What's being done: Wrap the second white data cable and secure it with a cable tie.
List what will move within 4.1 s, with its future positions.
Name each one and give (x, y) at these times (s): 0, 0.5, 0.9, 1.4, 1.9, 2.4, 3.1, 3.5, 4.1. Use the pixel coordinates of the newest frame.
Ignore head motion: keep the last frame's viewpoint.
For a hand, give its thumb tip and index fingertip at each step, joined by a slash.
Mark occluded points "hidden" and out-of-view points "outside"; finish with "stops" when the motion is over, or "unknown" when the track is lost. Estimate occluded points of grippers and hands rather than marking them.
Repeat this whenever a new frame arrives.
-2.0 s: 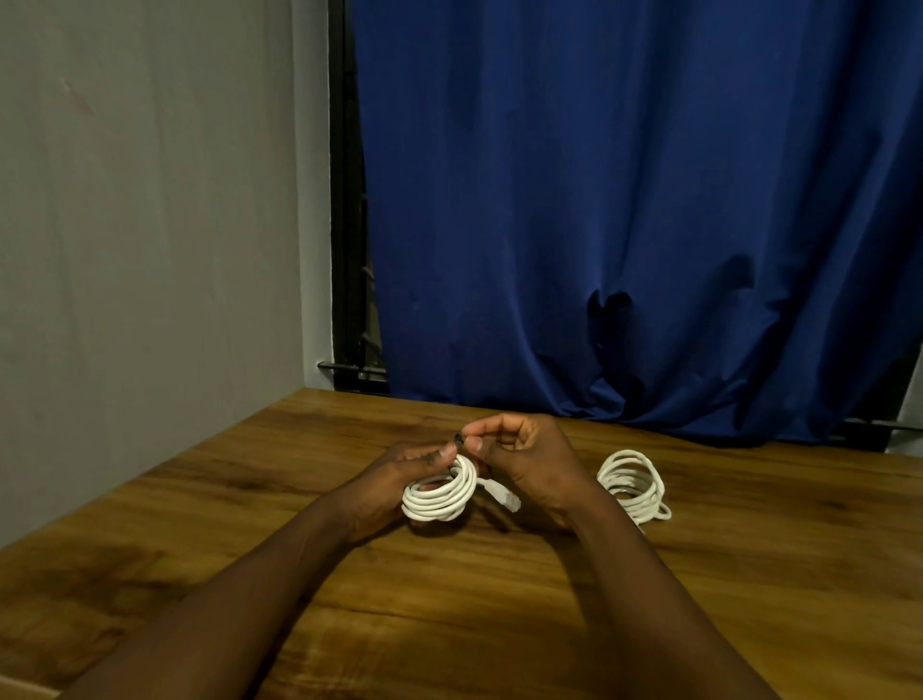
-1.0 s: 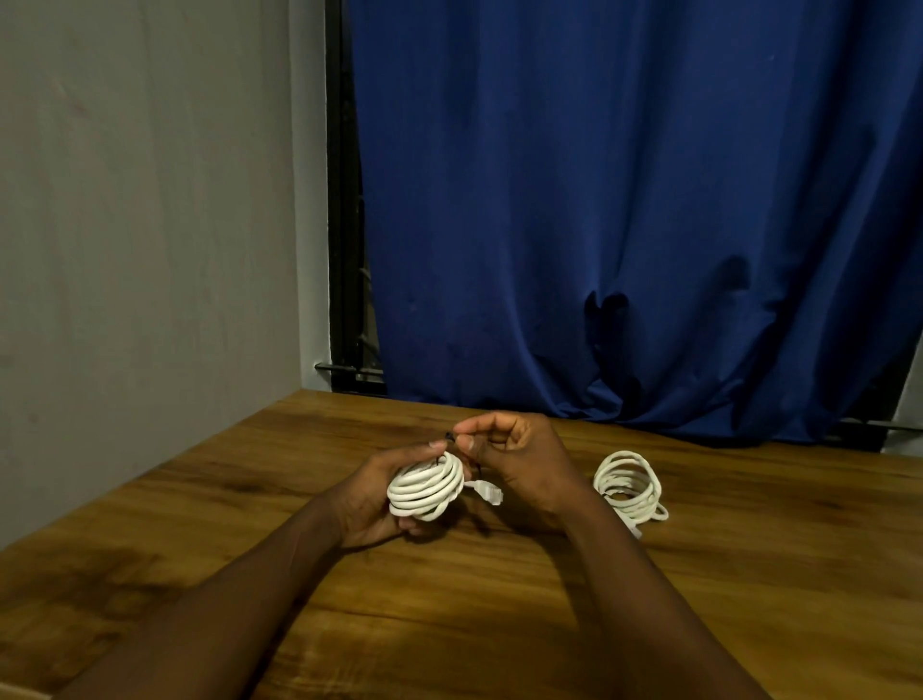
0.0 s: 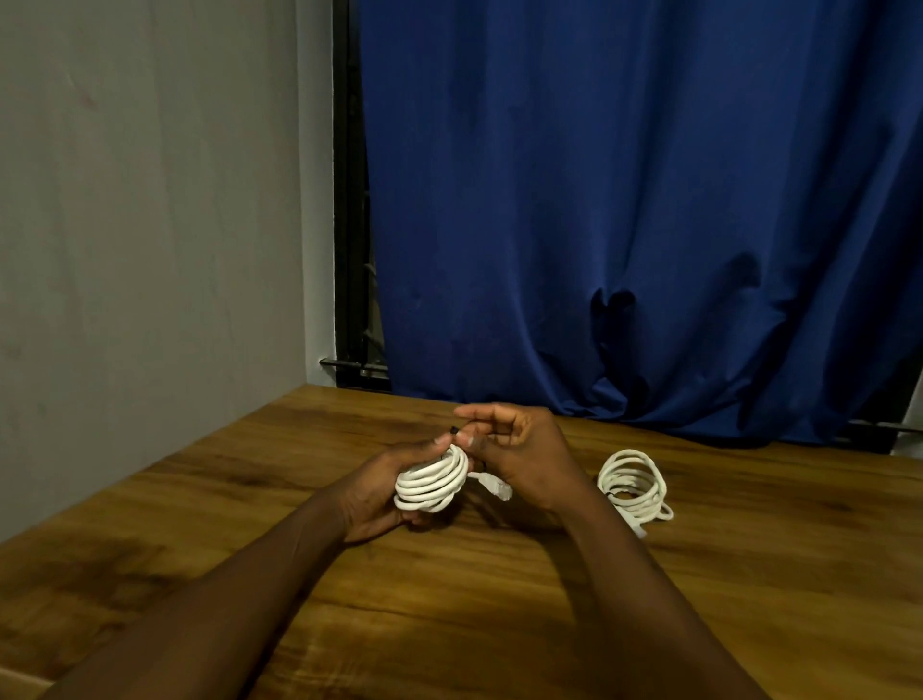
coiled white data cable: (431, 481) (429, 480) (429, 476) (428, 477) (425, 478) (425, 480) (422, 478) (427, 467) (413, 472)
black cable tie: (453, 433) (452, 433) (451, 430) (451, 430) (448, 431) (449, 433) (445, 430) (448, 429) (434, 437)
left hand: (454, 438)/(471, 467) (447, 443)/(456, 456) (437, 430)/(457, 459) (445, 440)/(458, 449) (443, 440)/(455, 450) (441, 434)/(458, 459) (441, 436)/(456, 461) (446, 430)/(459, 440) (446, 425)/(446, 451)
right hand: (459, 439)/(452, 415) (459, 438)/(455, 409) (459, 437)/(456, 409) (458, 438)/(458, 406) (455, 441)/(460, 408) (455, 439)/(454, 406) (451, 427)/(431, 421) (458, 426)/(440, 418) (449, 425)/(431, 413)

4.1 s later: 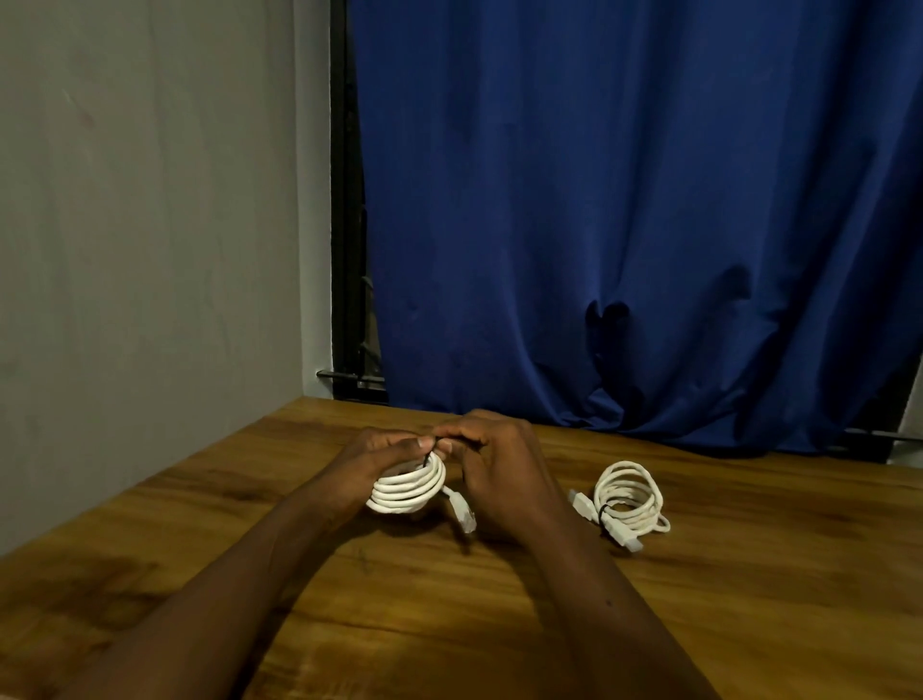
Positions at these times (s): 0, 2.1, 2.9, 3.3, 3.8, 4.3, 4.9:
coiled white data cable: (408, 486) (388, 475) (422, 506) (437, 477) (442, 485) (445, 494) (445, 502)
black cable tie: (430, 450) (428, 430) (456, 459) (464, 438) (463, 439) (464, 446) (448, 475)
left hand: (442, 439)/(442, 464) (322, 444)/(345, 478) (456, 457)/(457, 486) (460, 451)/(460, 433) (471, 465)/(459, 457) (473, 469)/(472, 424) (460, 447)/(468, 448)
right hand: (445, 438)/(427, 426) (431, 434)/(455, 407) (462, 437)/(453, 439) (482, 419)/(478, 421) (477, 415)/(468, 420) (478, 421)/(467, 428) (474, 426)/(463, 433)

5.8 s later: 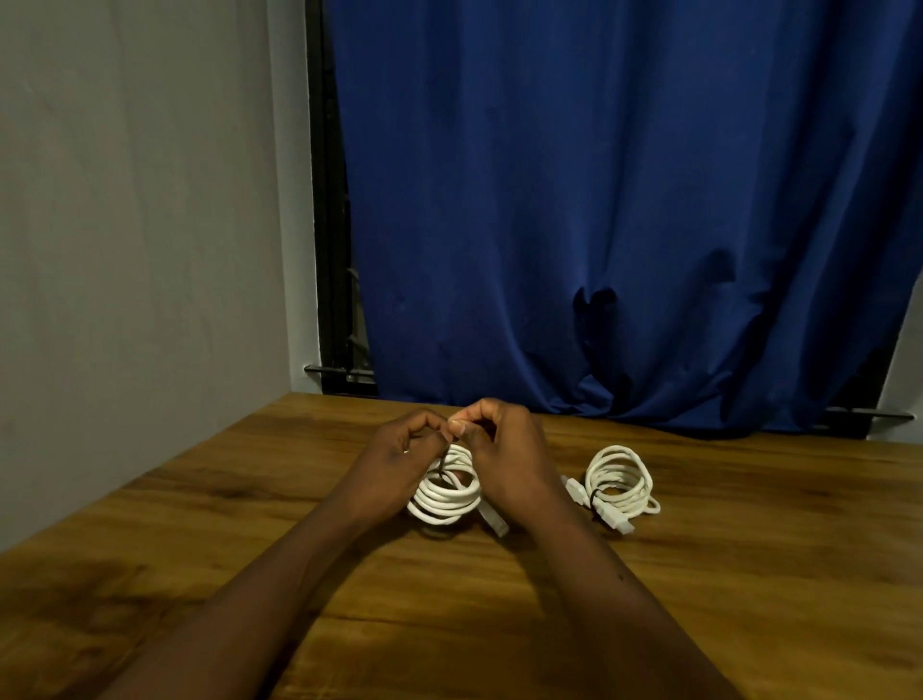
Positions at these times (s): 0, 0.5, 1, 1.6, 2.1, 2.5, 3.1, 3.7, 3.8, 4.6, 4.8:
black cable tie: (443, 458) (456, 435) (446, 454) (450, 451) (450, 451) (455, 475) (450, 450) (451, 462) (452, 464) (439, 452) (442, 447)
left hand: (446, 429)/(459, 437) (455, 434)/(462, 444) (451, 424)/(463, 445) (442, 422)/(454, 442) (444, 425)/(454, 444) (447, 438)/(450, 462) (441, 429)/(453, 439) (445, 438)/(456, 459) (446, 440)/(455, 461) (441, 431)/(451, 439) (440, 425)/(445, 434)
right hand: (454, 420)/(445, 423) (466, 407)/(457, 414) (452, 415)/(445, 421) (452, 416)/(445, 424) (452, 412)/(440, 417) (444, 450)/(438, 441) (452, 424)/(452, 408) (455, 435)/(441, 425) (452, 438)/(439, 432) (443, 432)/(454, 417) (448, 430)/(452, 417)

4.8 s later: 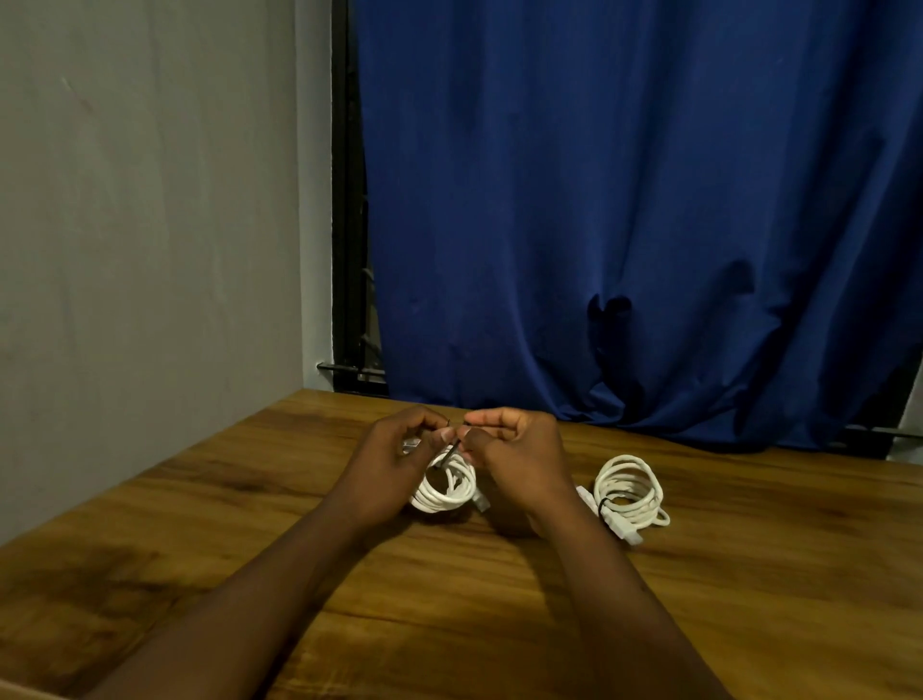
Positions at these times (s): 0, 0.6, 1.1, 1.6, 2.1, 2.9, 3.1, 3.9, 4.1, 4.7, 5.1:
left hand: (450, 427)/(455, 436) (451, 432)/(451, 439) (442, 433)/(453, 432) (443, 438)/(456, 438) (443, 441)/(456, 439) (445, 445)/(454, 445) (448, 457)/(455, 457) (450, 444)/(462, 444) (451, 442)/(458, 436) (449, 435)/(458, 460) (451, 436)/(467, 441)
right hand: (458, 432)/(462, 419) (458, 424)/(454, 410) (460, 430)/(466, 391) (460, 435)/(470, 388) (459, 437)/(470, 390) (456, 439)/(472, 390) (456, 449)/(471, 394) (462, 438)/(465, 396) (465, 437)/(465, 395) (478, 431)/(479, 392) (449, 437)/(469, 394)

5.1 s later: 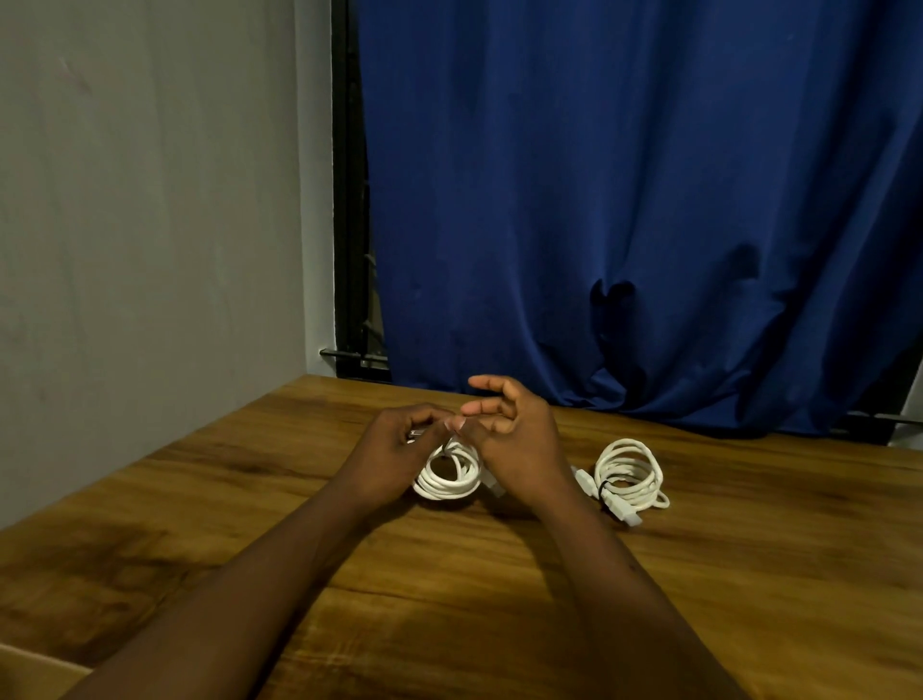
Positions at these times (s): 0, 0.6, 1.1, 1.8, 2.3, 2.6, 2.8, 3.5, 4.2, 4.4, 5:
coiled white data cable: (447, 469) (445, 462) (447, 460) (449, 456) (452, 456) (450, 454) (455, 464) (462, 470) (470, 481) (469, 473) (469, 466)
black cable tie: (451, 437) (448, 426) (447, 425) (449, 413) (455, 427) (458, 416) (465, 413) (465, 431) (469, 444) (463, 434) (468, 423)
left hand: (453, 419)/(469, 424) (442, 413)/(449, 416) (438, 409)/(445, 413) (442, 408)/(452, 412) (446, 409)/(451, 395) (450, 410)/(460, 387) (467, 435)/(472, 402) (471, 446)/(488, 432) (486, 457)/(488, 460) (475, 443)/(485, 451) (478, 432)/(476, 446)
right hand: (451, 420)/(471, 378) (461, 410)/(479, 388) (462, 410)/(471, 390) (459, 420)/(471, 394) (454, 417)/(473, 397) (449, 418)/(468, 395) (455, 421)/(473, 395) (477, 453)/(463, 463) (488, 466)/(474, 461) (487, 464)/(476, 455) (494, 443)/(480, 432)

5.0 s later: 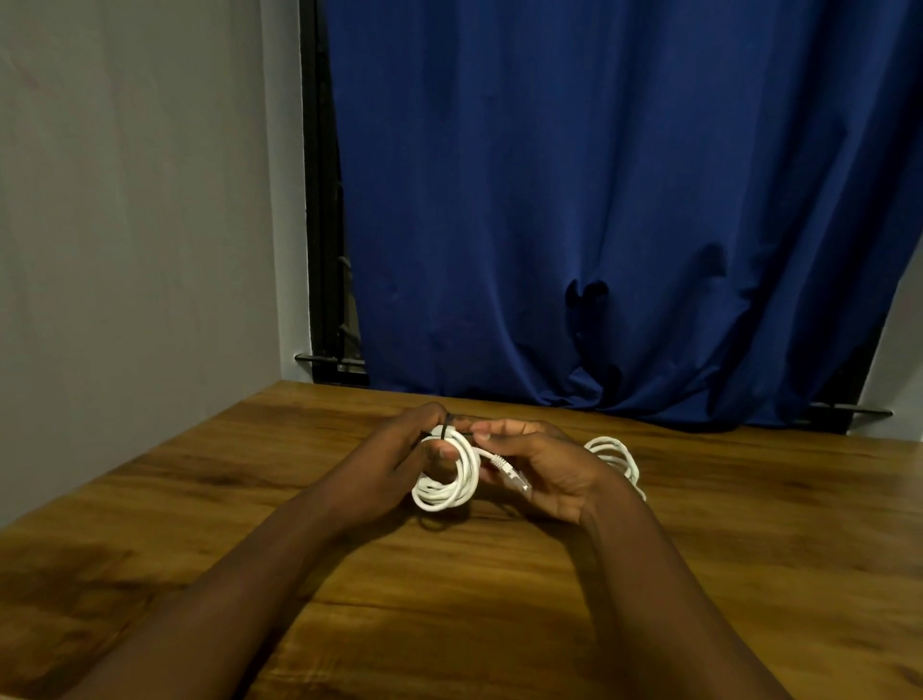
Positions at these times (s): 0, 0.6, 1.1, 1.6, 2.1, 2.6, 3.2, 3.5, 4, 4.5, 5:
coiled white data cable: (447, 471) (440, 466) (439, 476) (437, 468) (435, 465) (433, 465) (430, 470) (428, 472) (419, 470) (414, 472) (422, 470)
left hand: (456, 435)/(455, 450) (444, 430)/(456, 438) (455, 439)/(469, 458) (446, 426)/(453, 448) (440, 415)/(447, 449) (438, 413)/(450, 445) (440, 415)/(454, 453) (439, 417)/(457, 452) (433, 411)/(454, 455) (427, 424)/(444, 446) (434, 417)/(454, 448)
right hand: (473, 446)/(458, 435) (462, 415)/(451, 415) (452, 429)/(440, 426) (448, 416)/(437, 425) (459, 412)/(452, 401) (457, 420)/(446, 418) (454, 422)/(446, 419) (451, 420)/(443, 416) (446, 417)/(438, 416) (442, 421)/(437, 419) (442, 423)/(438, 409)

